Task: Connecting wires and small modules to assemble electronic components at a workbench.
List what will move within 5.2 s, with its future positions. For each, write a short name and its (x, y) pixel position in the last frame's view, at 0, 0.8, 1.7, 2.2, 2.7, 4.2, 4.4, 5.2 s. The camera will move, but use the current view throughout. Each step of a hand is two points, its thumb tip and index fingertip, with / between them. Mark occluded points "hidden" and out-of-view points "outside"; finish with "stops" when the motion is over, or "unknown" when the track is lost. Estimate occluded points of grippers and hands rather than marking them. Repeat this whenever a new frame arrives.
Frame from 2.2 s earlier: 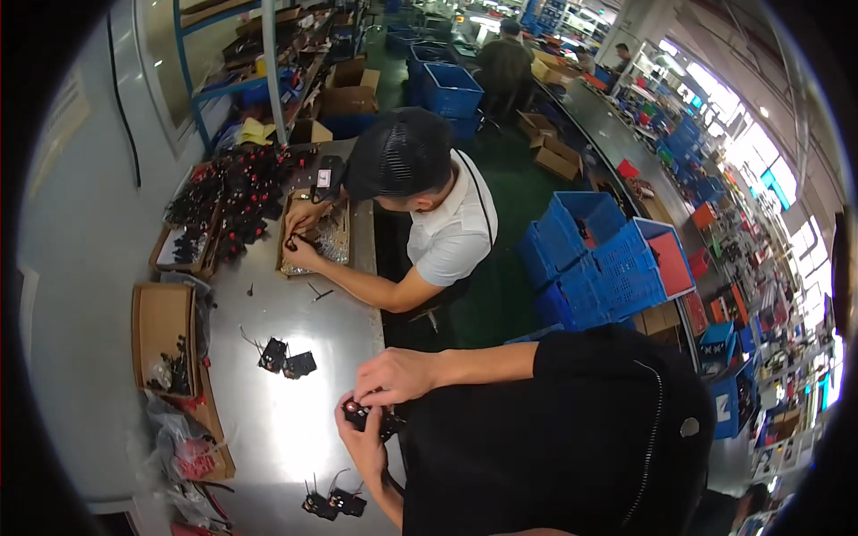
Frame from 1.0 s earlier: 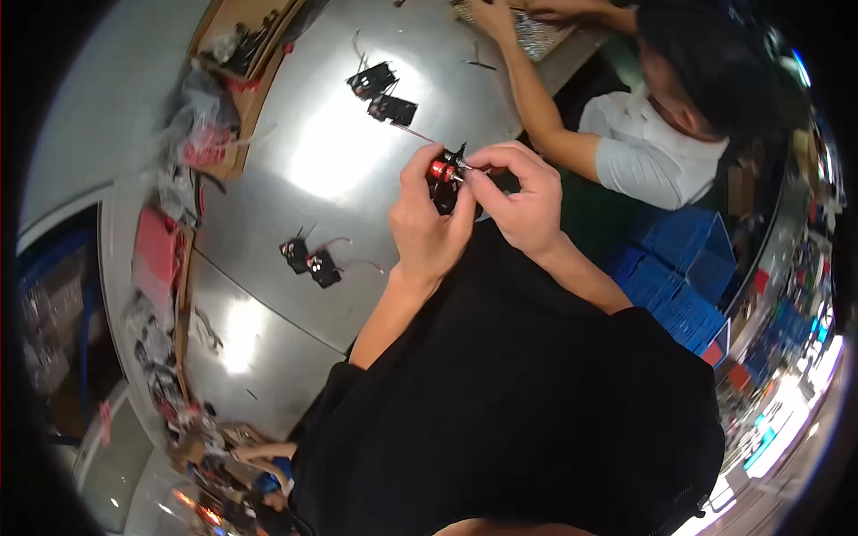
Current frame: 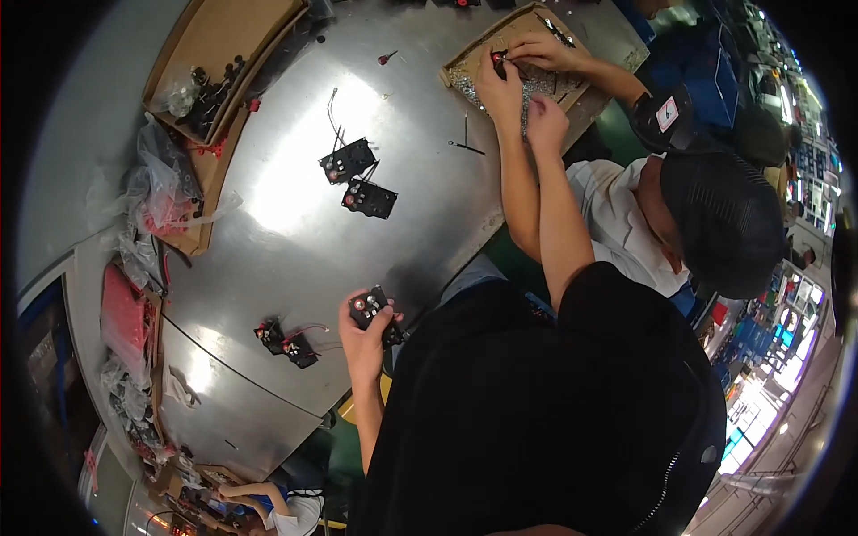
black module with red knob and wires: (374, 314) (376, 309) (382, 322) (375, 325) (370, 337) (423, 359) (428, 356) (403, 341)
left hand: (388, 304)/(371, 289) (391, 300)/(372, 285) (401, 316)/(376, 303) (391, 320)/(369, 306) (385, 328)/(365, 313) (442, 362)/(409, 339) (445, 360)/(415, 339) (425, 351)/(400, 323)
right hand: (536, 100)/(539, 97) (524, 105)/(526, 105) (521, 98)/(518, 94) (523, 97)/(524, 99) (529, 111)/(531, 103) (447, 353)/(439, 343) (450, 347)/(445, 337) (425, 332)/(426, 328)

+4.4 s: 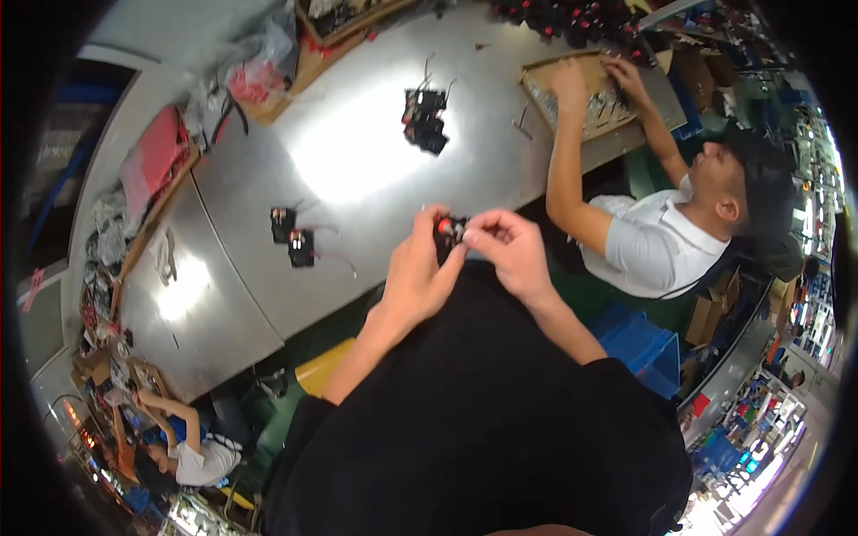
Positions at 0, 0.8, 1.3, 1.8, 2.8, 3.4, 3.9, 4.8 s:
black module with red knob and wires: (449, 237) (425, 228) (408, 227) (386, 245) (386, 249) (380, 229) (367, 245) (378, 243)
left hand: (464, 245)/(445, 211) (443, 244)/(428, 213) (431, 237)/(410, 209) (408, 256)/(394, 227) (400, 265)/(389, 233) (393, 235)/(367, 210) (387, 242)/(356, 223) (378, 246)/(359, 227)
right hand: (473, 231)/(470, 225) (449, 225)/(450, 226) (432, 218)/(429, 217) (412, 244)/(417, 242) (407, 250)/(413, 250) (403, 223)/(402, 217) (393, 229)/(388, 233) (392, 229)/(391, 237)

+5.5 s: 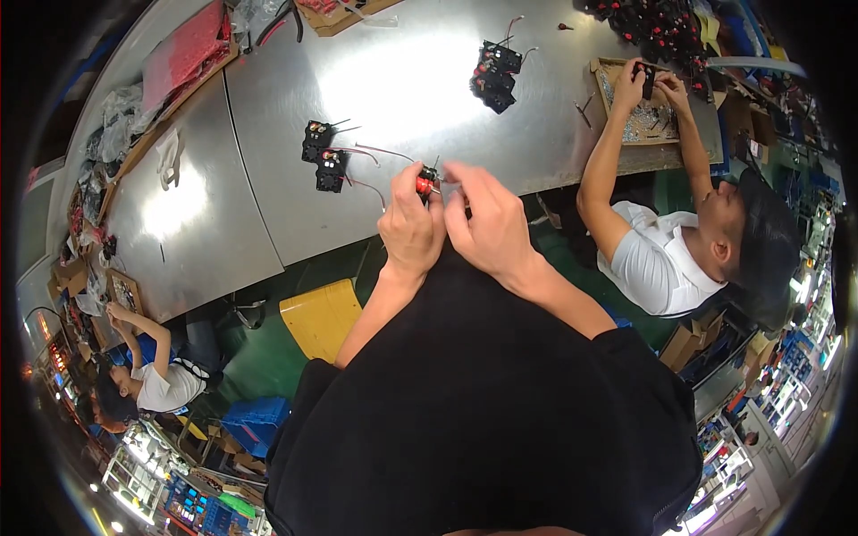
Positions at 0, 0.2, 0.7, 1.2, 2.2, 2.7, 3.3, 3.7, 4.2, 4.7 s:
black module with red knob and wires: (428, 184) (421, 187) (399, 197) (394, 184) (473, 148) (480, 135) (492, 128) (481, 135) (486, 145) (485, 154)
left hand: (433, 189)/(416, 161) (428, 194)/(408, 167) (412, 205)/(387, 179) (414, 186)/(390, 160) (484, 132)/(471, 132) (492, 118)/(478, 122) (504, 110)/(491, 116) (492, 118)/(481, 123) (497, 126)/(487, 132) (495, 136)/(486, 142)
right hand: (463, 189)/(455, 167) (455, 196)/(446, 173) (427, 207)/(424, 187) (440, 181)/(440, 177) (634, 138)/(633, 142) (643, 124)/(642, 128) (645, 129)/(646, 133) (643, 129)/(645, 132) stops

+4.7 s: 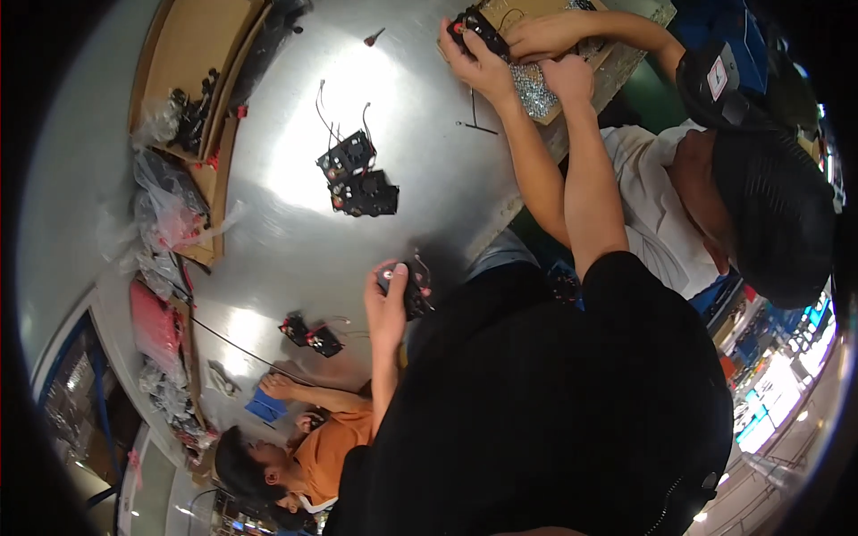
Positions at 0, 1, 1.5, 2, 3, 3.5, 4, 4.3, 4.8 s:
black module with red knob and wires: (408, 287) (412, 289) (416, 300) (403, 305) (400, 299) (385, 347) (377, 341) (369, 353) (367, 358)
small brass terminal: hidden (426, 292) (422, 299) (401, 284) (394, 285) (389, 338) (379, 337) (369, 348) hidden
left hand: (403, 265)/(403, 263) (430, 296)/(417, 263) (433, 314)/(419, 279) (389, 289)/(400, 272) (383, 297)/(392, 275) (396, 354)/(379, 330) (388, 349)/(360, 335) (384, 352)/(349, 345) (385, 360)/(346, 357)
right hand: (560, 63)/(565, 64) (437, 282)/(427, 274) (426, 293)/(423, 281) (564, 90)/(570, 89) (454, 250)/(447, 239) (400, 340)/(394, 333) (386, 338)/(383, 323) (377, 350)/(373, 347) (378, 356)/(373, 354)

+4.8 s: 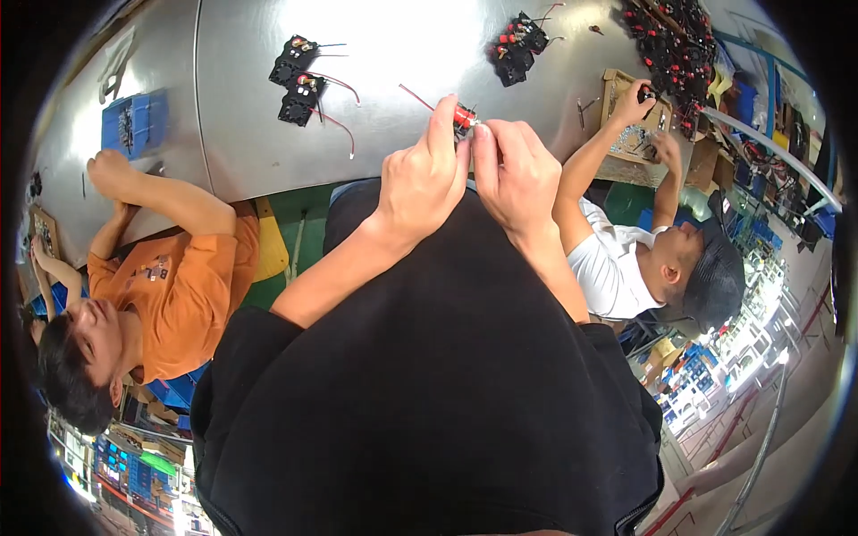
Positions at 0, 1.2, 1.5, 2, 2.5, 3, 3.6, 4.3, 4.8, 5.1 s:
black module with red knob and wires: (463, 122) (485, 181) (446, 173) (408, 171) (400, 175) (414, 175) (420, 186) (353, 179) (353, 168) (360, 165)
left hand: (468, 143)/(452, 97) (476, 176)/(452, 139) (455, 170)/(424, 127) (431, 164)/(388, 123) (425, 165)/(390, 131) (426, 169)/(399, 136) (428, 175)/(400, 140) (377, 176)/(348, 141) (378, 165)/(349, 128) (381, 165)/(354, 123)
right hand: (485, 130)/(488, 122) (490, 166)/(492, 158) (469, 155)/(473, 144) (447, 147)/(440, 129) (431, 147)/(429, 139) (430, 150)/(444, 156) (439, 165)/(443, 159) (382, 168)/(388, 159) (379, 160)/(389, 149) (388, 158)/(396, 147)

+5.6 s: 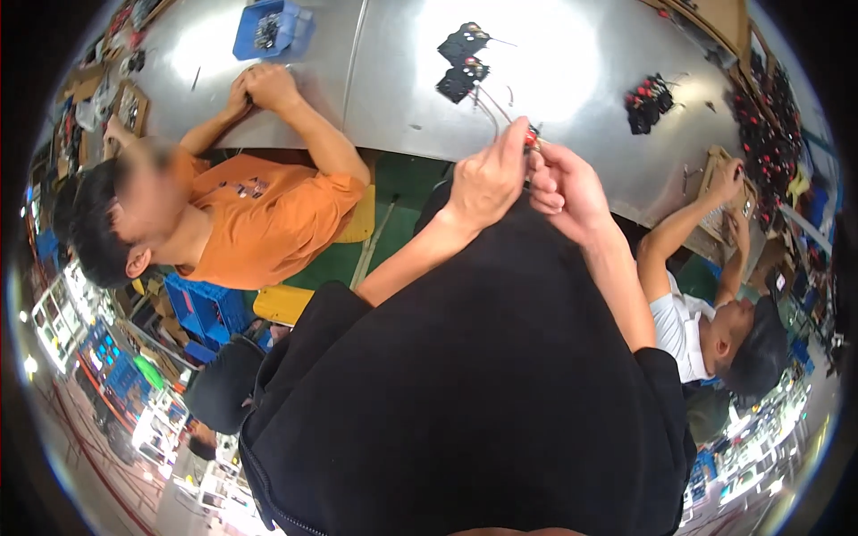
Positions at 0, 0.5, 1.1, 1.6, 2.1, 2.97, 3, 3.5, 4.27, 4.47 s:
black module with red knob and wires: (531, 147) (568, 152) (588, 179) (548, 144) (426, 65) (414, 77) stops
black module with red knob and wires: hidden hidden hidden hidden hidden (776, 102) (773, 94) (550, 71) (553, 90) (551, 79)
left hand: (524, 154)/(523, 118) (559, 159)/(561, 124) (571, 192)/(587, 159) (539, 161)/(546, 125) (434, 51)/(404, 54) (506, 112)/(498, 111) (522, 109)/(514, 109) (552, 68)/(544, 69) (568, 86)/(564, 87) (568, 73)/(554, 74)
right hand: (546, 140)/(543, 161) (585, 146)/(578, 165) (600, 187)/(586, 206) (563, 149)/(549, 162) (619, 18)/(594, 23) (780, 109)/(777, 116) (779, 97)/(775, 105) (570, 112)/(553, 110) (710, 225)/(706, 226) (713, 225)/(709, 225)

